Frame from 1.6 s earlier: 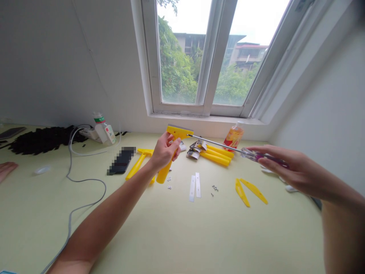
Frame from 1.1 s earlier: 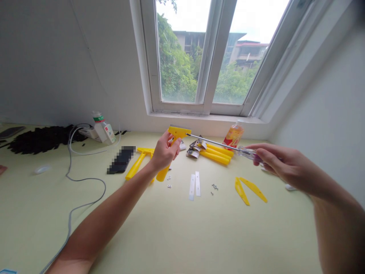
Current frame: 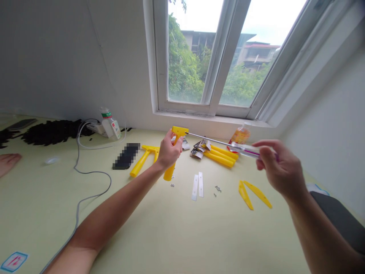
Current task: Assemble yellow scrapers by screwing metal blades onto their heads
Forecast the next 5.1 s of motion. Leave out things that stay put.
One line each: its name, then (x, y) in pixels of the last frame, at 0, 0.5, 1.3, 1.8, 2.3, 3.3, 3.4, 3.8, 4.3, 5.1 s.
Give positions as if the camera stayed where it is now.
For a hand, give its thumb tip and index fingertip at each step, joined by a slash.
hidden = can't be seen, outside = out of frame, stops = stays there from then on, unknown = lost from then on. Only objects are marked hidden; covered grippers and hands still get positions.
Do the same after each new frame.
right hand: (258, 148)/(254, 145) (261, 155)/(272, 137) (263, 144)/(262, 143) (263, 148)/(261, 142) (259, 155)/(259, 142) (261, 149)/(262, 136) (265, 146)/(260, 139) (256, 150)/(260, 136) (261, 144)/(256, 140) (251, 154)/(258, 138)

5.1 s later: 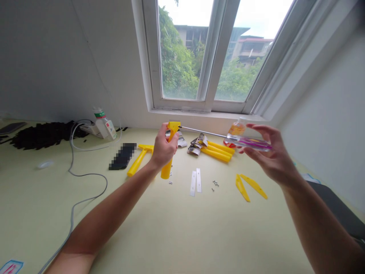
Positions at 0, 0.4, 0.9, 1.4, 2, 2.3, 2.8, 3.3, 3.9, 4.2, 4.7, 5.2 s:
yellow scraper with metal blade: (170, 145) (171, 146) (158, 140) (161, 139) (165, 140) (172, 147) (174, 148) (188, 145) (190, 146) (190, 148) (185, 146) (174, 157)
long screwdriver with purple and clear handle: (226, 138) (229, 138) (212, 156) (206, 161) stops
small metal nut: hidden hidden (171, 182) (171, 182) (171, 182) (171, 182) (172, 178) (203, 147) hidden hidden hidden hidden
left hand: (181, 133)/(176, 130) (182, 134)/(177, 132) (165, 123)/(160, 121) (168, 124)/(164, 121) (176, 129)/(173, 125) (185, 136)/(182, 132) (179, 136)/(182, 133) (190, 146)/(190, 145) (193, 150)/(196, 146) (192, 149)/(196, 145) (189, 145)/(194, 145) (188, 142)/(188, 139)
right hand: (246, 147)/(253, 132) (246, 147)/(251, 132) (223, 160)/(219, 153) (220, 165)/(216, 162) (213, 179)/(209, 179) (185, 185)/(179, 182) (177, 180)/(172, 182) (207, 146)/(209, 145) (201, 149)/(205, 138) (211, 139)/(209, 134) (216, 193)/(216, 187) (215, 184)/(216, 186)

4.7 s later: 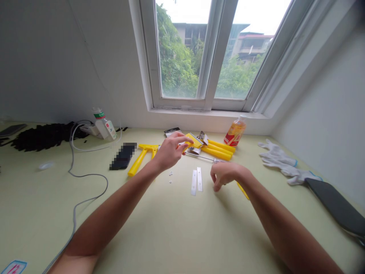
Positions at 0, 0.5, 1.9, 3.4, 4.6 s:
yellow scraper with metal blade: (185, 145) (174, 156) (175, 154) (184, 164) (186, 168)
small metal screw: (211, 188) (211, 188) (203, 176) (209, 146) hidden
left hand: (189, 144)/(194, 144) (188, 141)/(188, 138) (186, 140)/(185, 137) (200, 149)/(197, 149) (202, 157)/(198, 152)
right hand: (217, 192)/(217, 186) (216, 183)/(216, 185) (209, 179)/(206, 179) (205, 150)/(207, 154) (204, 148)/(203, 143)

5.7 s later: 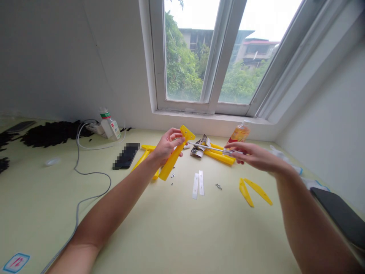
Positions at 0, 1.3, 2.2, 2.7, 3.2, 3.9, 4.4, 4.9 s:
yellow scraper with metal blade: (176, 151) (170, 148) stops
long screwdriver with purple and clear handle: (224, 151) (225, 142) (228, 140) (228, 136) (225, 132) stops
left hand: (187, 138)/(182, 134) (180, 132)/(174, 129) (182, 133)/(175, 131) (179, 130)/(173, 129) stops
right hand: (231, 155)/(225, 151) (237, 152)/(228, 141) (241, 148)/(238, 135) (253, 126)/(247, 132) (244, 138)/(252, 124) unknown

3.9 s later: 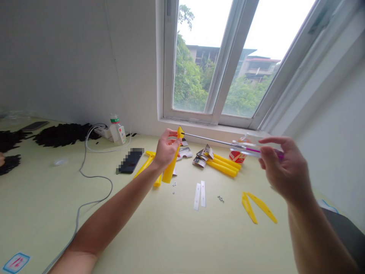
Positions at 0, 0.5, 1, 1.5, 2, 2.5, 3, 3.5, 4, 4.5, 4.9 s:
yellow scraper with metal blade: (173, 154) (173, 154) (174, 154) (175, 156) (171, 152) (166, 147) (169, 149) (170, 151) (173, 150) (172, 151) (172, 152)
long screwdriver with purple and clear handle: (228, 143) (230, 143) (228, 141) (233, 143) (227, 143) (233, 142) (235, 142) (235, 144) (231, 142) stops
left hand: (185, 138)/(179, 135) (184, 138)/(178, 137) (185, 138)/(179, 136) (186, 140)/(181, 137) (182, 137)/(174, 131) (176, 136)/(171, 128) (180, 138)/(175, 129) (182, 142)/(178, 130) (181, 142)/(178, 126) (183, 139)/(177, 132) (182, 141)/(179, 134)

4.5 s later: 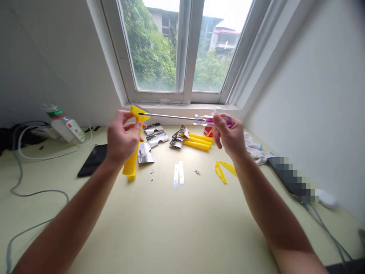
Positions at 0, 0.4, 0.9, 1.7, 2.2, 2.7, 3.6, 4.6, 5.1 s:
yellow scraper with metal blade: (135, 139) (136, 141) (140, 141) (142, 133) (136, 143) (120, 129) (135, 129) (150, 135) (156, 135)
long screwdriver with purple and clear handle: (189, 119) (191, 117) (184, 141) (187, 154) (188, 158) stops
black and white cardboard sleeve: (145, 154) (145, 154) (145, 154) (145, 154) (145, 156) (139, 150) (144, 152) (152, 146) (158, 141)
left hand: (145, 123)/(137, 116) (146, 125)/(142, 118) (152, 127)/(150, 117) (152, 132)/(144, 131) (144, 126)/(138, 127) (116, 114)/(106, 114) (135, 119)/(125, 118) (150, 124)/(146, 125) (158, 129)/(155, 124)
right hand: (214, 115)/(212, 123) (218, 112)/(217, 120) (195, 139)/(193, 135) (197, 153)/(196, 152) (149, 169)/(137, 143) (144, 164)/(136, 134) (146, 169)/(157, 131) (156, 148)/(169, 123) (163, 143)/(165, 136)

